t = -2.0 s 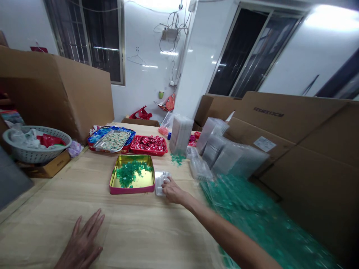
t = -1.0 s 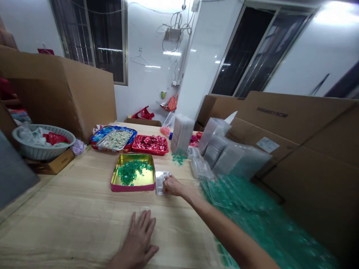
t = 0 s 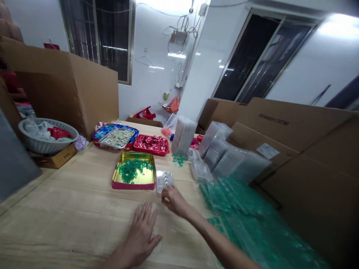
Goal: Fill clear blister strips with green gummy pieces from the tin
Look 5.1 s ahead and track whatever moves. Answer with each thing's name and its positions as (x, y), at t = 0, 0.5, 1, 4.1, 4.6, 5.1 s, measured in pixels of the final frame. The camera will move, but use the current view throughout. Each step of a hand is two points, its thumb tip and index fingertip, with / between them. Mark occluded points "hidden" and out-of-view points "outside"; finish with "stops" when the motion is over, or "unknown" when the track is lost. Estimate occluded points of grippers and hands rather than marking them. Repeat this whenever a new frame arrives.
clear plastic blister strip: (146, 222) (137, 232) (120, 236) hidden hidden hidden
left hand: (159, 237)/(159, 211) (148, 256)/(150, 226) (126, 256)/(131, 228) unknown
right hand: (163, 203)/(162, 203) (168, 191)/(167, 192) (168, 191)/(167, 192) unknown

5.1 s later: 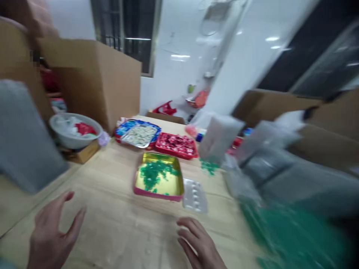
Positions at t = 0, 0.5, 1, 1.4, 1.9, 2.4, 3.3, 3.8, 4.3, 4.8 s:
green gummy piece: hidden (161, 177) (161, 179) (179, 220) (185, 239) stops
green gummy piece: hidden hidden hidden hidden hidden hidden (170, 186) (201, 266) (192, 258) (189, 258)
left hand: (82, 207)/(71, 190) (148, 179)/(151, 176) (153, 180)/(154, 178) (177, 218)/(172, 214) (180, 236)/(186, 238) (179, 234)/(182, 231) (166, 209)/(166, 203) (193, 250)/(188, 242) (182, 245)/(184, 248) (182, 246)/(185, 249)
right hand: (185, 243)/(178, 242) (161, 179)/(158, 176) (160, 184)/(159, 179) (179, 223)/(178, 211) (188, 237)/(184, 235) (184, 206)/(181, 209) (171, 187)/(170, 186) (192, 250)/(191, 245) (187, 249)/(190, 249) (192, 235)/(188, 238)

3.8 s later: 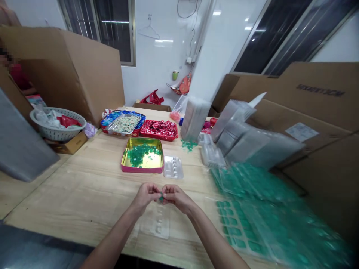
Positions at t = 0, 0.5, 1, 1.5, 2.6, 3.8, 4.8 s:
small bunch of green gummy pieces: hidden hidden hidden (151, 153) (157, 200) (151, 198) (158, 198)
left hand: (163, 196)/(161, 193) (160, 200)/(161, 201) (161, 201)/(163, 202) (162, 205)/(165, 203) (147, 184)/(157, 187) (142, 186)/(150, 188) (160, 205)/(160, 201)
right hand: (162, 196)/(164, 195) (164, 201)/(166, 201) (168, 192)/(165, 195) (155, 152)/(153, 152) (157, 204)/(152, 203) (178, 161)/(181, 160) (158, 203)/(160, 201)

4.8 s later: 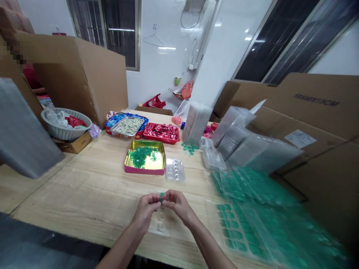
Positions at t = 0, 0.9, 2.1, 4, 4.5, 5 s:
small bunch of green gummy pieces: (162, 198) (162, 208) (164, 211) hidden hidden hidden
green gummy piece: hidden hidden hidden (154, 153) (153, 156) (164, 205)
left hand: (163, 204)/(163, 201) (161, 208)/(162, 211) (164, 213)/(163, 207) unknown
right hand: (161, 202)/(163, 201) (166, 209)/(162, 210) (165, 209)/(168, 211) (155, 154)/(155, 153) (154, 157)/(154, 156) (168, 207)/(168, 203)

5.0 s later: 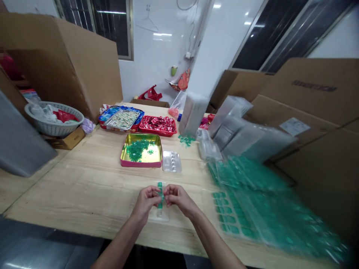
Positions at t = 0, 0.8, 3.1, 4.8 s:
clear plastic blister strip: (157, 205) (157, 205) hidden (286, 225)
green gummy piece: (162, 197) (159, 214) hidden hidden
left hand: (162, 198)/(161, 193) (155, 216)/(158, 216) unknown
right hand: (165, 198)/(165, 194) (164, 214)/(159, 216) unknown

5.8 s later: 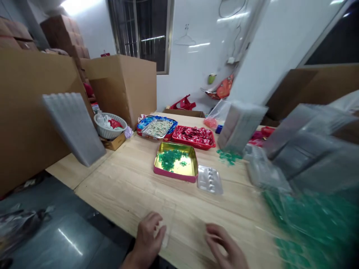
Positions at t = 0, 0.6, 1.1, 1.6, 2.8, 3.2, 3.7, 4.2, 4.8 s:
clear plastic blister strip: (160, 223) (177, 208) (177, 202) (177, 212) stops
green gummy piece: hidden hidden (185, 161) (182, 180) (180, 190) stops
left hand: (163, 224)/(166, 223) (168, 209)/(170, 205) (174, 207)/(176, 201) (180, 181)/(179, 178) (182, 190)/(179, 189) (183, 190)/(181, 186) (180, 190)/(178, 187) (179, 191)/(178, 190) (177, 193)/(181, 191)
right hand: (196, 234)/(195, 226) (188, 208)/(178, 194) (188, 163)/(184, 161) (184, 183)/(183, 178) (181, 191)/(183, 189) (182, 191)/(184, 188) (183, 190)/(184, 186) (181, 191)/(181, 189) (185, 190)/(179, 190)

